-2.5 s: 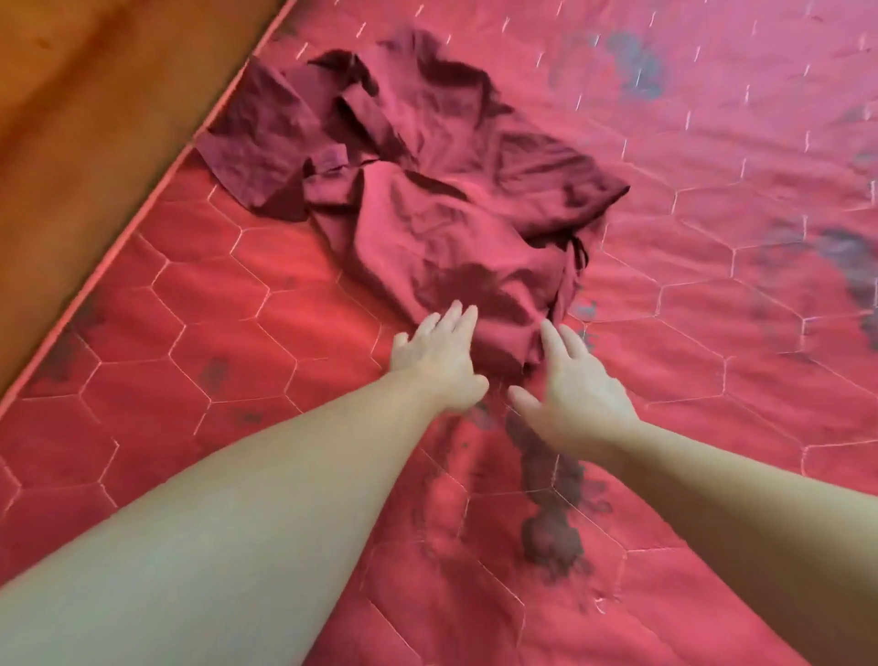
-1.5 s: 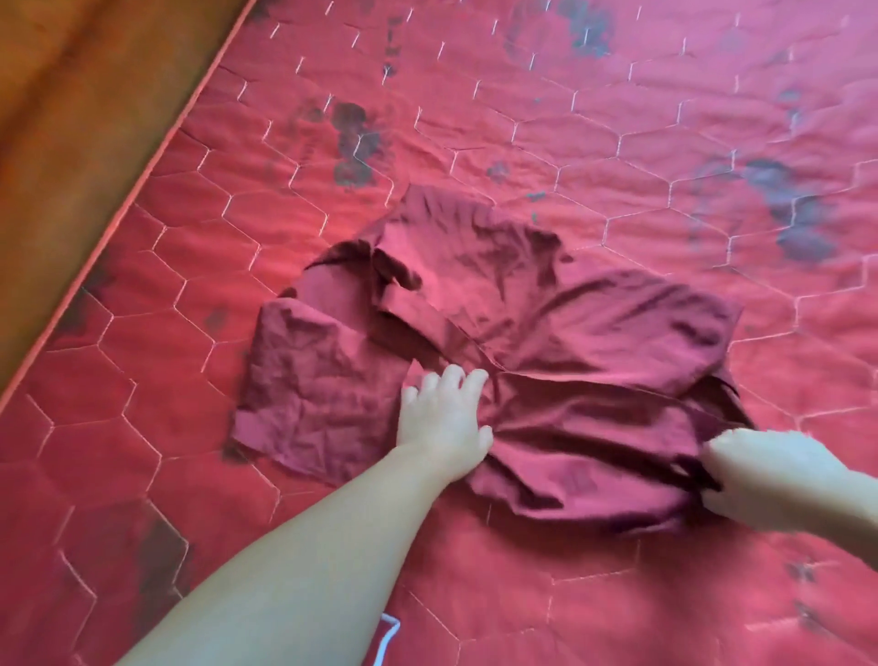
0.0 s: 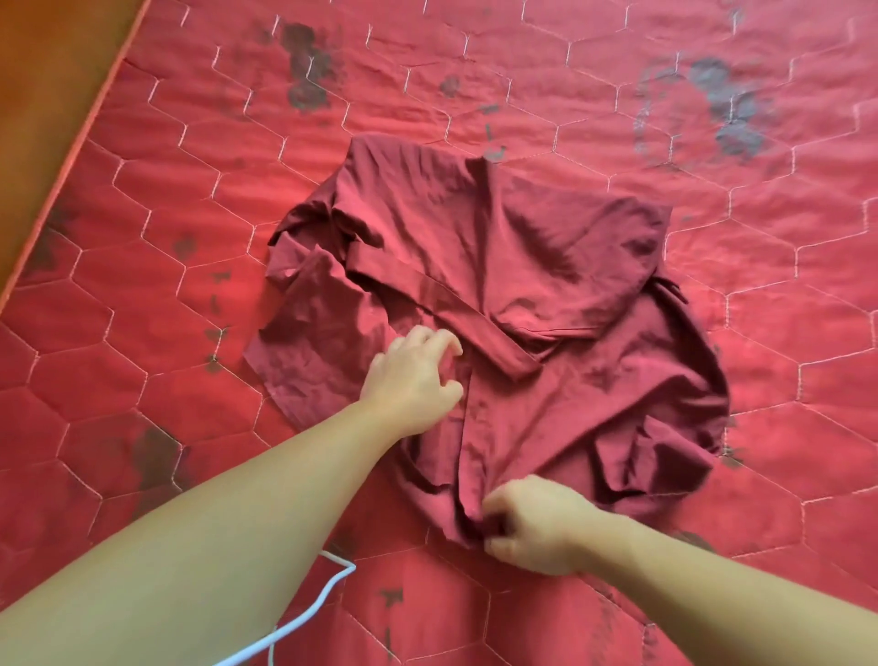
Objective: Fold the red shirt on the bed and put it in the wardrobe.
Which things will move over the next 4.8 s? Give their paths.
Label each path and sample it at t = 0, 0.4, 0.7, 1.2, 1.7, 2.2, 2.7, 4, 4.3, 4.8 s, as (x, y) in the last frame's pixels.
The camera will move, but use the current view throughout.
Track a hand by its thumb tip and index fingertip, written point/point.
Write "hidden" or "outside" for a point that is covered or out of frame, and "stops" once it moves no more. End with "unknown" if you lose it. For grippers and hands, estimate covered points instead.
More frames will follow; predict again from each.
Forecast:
dark red shirt: (494, 336) (487, 342) (470, 344) (433, 345) (462, 381) (464, 402) (495, 309) hidden hidden hidden
left hand: (452, 381)/(457, 355) (354, 411)/(351, 377) (280, 415)/(281, 424) (306, 345)/(301, 319) (304, 398)/(304, 371) (347, 253)/(360, 261) outside/(339, 41) unknown
right hand: (487, 534)/(487, 522) (457, 445)/(483, 424) (397, 450)/(418, 424) (378, 378)/(371, 382) (397, 349)/(398, 322) (514, 324)/(505, 318) (737, 31)/(751, 58) unknown

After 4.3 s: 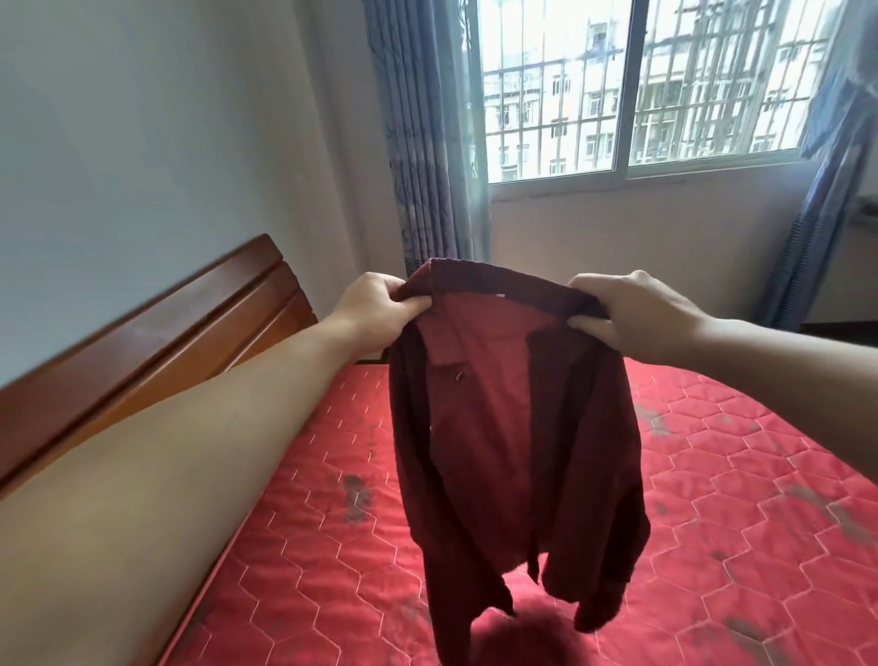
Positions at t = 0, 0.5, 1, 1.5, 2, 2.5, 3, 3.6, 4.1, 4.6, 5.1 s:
dark red shirt: (514, 439) (512, 469) (507, 475) (502, 479) (492, 456) (488, 463) (512, 474) (497, 458) (509, 441) (547, 449) (570, 413)
left hand: (429, 301)/(425, 312) (461, 301)/(448, 329) (467, 277)/(462, 308) (451, 292)/(441, 324) (435, 260)/(434, 290) (433, 268)/(431, 299) (442, 287)/(427, 323) (495, 324)/(506, 290) (486, 313)/(492, 274) (429, 413)/(441, 408) (519, 363)/(527, 335)
right hand: (572, 321)/(575, 318) (563, 309)/(589, 330) (536, 283)/(546, 316) (540, 308)/(531, 306) (536, 336)/(553, 330) (549, 342)/(568, 337) (536, 305)/(538, 312) (504, 248)/(480, 278) (500, 281)/(490, 278) (547, 273)/(529, 271) (560, 225)/(528, 251)

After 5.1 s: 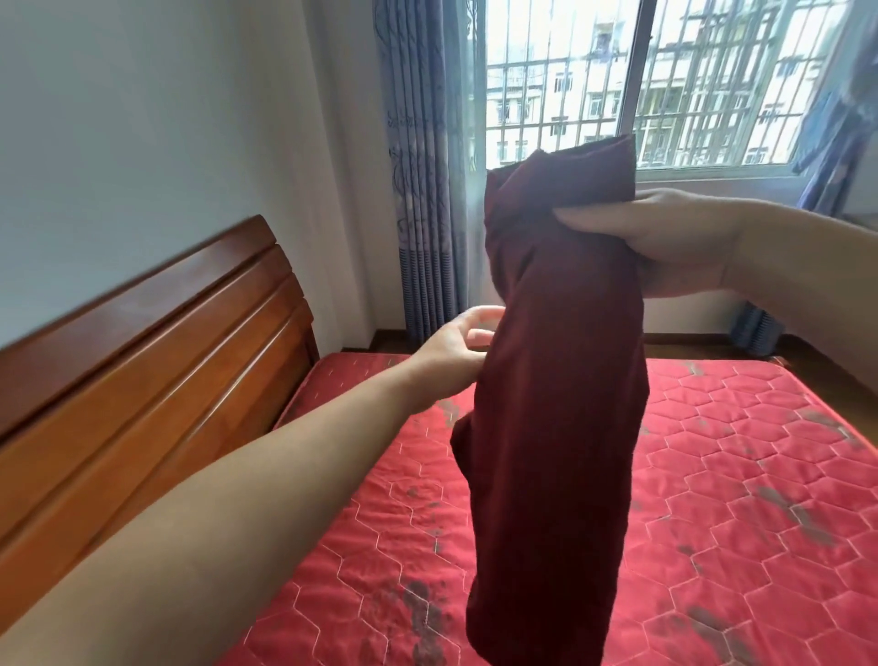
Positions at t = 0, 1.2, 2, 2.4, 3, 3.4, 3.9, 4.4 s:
dark red shirt: (560, 405) (570, 481) (536, 516) (535, 519) (522, 530) (530, 520) (523, 527) (520, 497)
left hand: (513, 356)/(522, 329) (554, 357)/(567, 394) (500, 424)/(505, 435) (502, 391)/(494, 367) (538, 433)/(515, 437) (497, 432)/(490, 414) (471, 425)/(478, 423) (483, 411)/(489, 412)
right hand: (563, 225)/(530, 248) (589, 269)/(613, 318) (565, 408)/(556, 383) (581, 401)/(565, 384) (570, 426)/(568, 422) (591, 424)/(600, 424) (597, 433)/(586, 439) (578, 398)/(568, 409)

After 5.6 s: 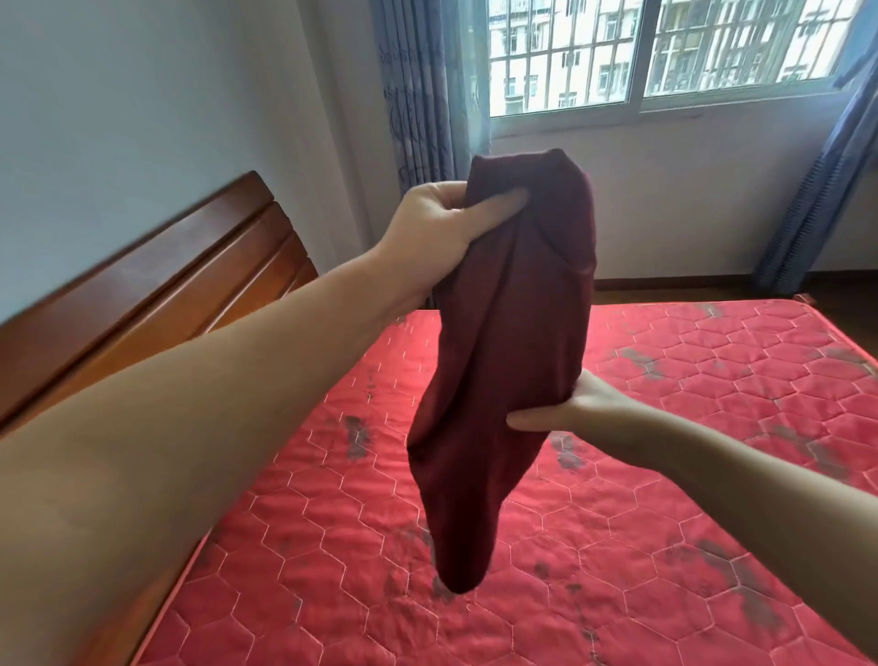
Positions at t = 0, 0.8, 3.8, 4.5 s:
dark red shirt: (505, 350) (489, 424) (521, 334) (522, 335)
left hand: (518, 208)/(518, 213) (412, 218)/(412, 234) (403, 295)/(430, 273) (496, 286)/(489, 301)
right hand: (507, 429)/(497, 387) (572, 369)/(498, 388) (532, 348)/(548, 336) (553, 297)/(530, 316)

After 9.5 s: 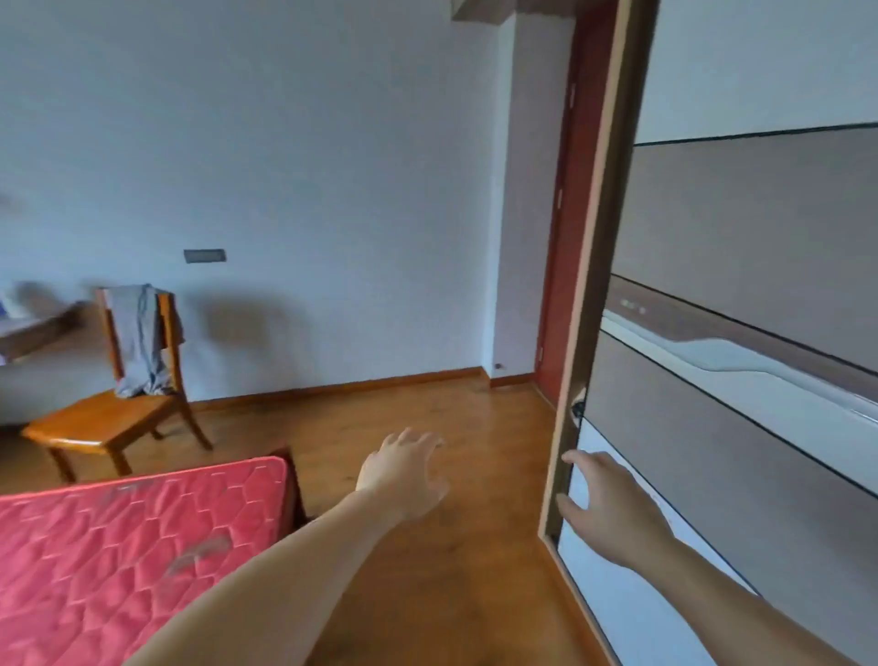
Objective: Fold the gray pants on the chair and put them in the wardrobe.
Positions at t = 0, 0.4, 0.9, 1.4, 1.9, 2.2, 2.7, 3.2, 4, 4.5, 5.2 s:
gray pants: (137, 339) (137, 339) (137, 339) (137, 339) (137, 339) (137, 339) (137, 339) (137, 335) (144, 296) (149, 268) (255, 301)
left hand: (446, 474)/(446, 432) (207, 438)/(206, 409) (206, 356)/(197, 341) (220, 298)/(210, 286) (196, 273)/(186, 263) (184, 269)/(173, 262) (154, 267)/(143, 261) (144, 283)/(128, 292) (135, 255)/(138, 258) (170, 202)/(183, 206) (271, 230)/(266, 230)
right hand: (553, 485)/(559, 448) (302, 400)/(305, 379) (270, 333)/(272, 321) (255, 281)/(253, 273) (230, 255)/(226, 247) (220, 257)/(215, 251) (182, 259)/(178, 255) (157, 291)/(138, 285) (146, 247)/(144, 248) (186, 237)/(187, 237) (257, 224)/(260, 220)

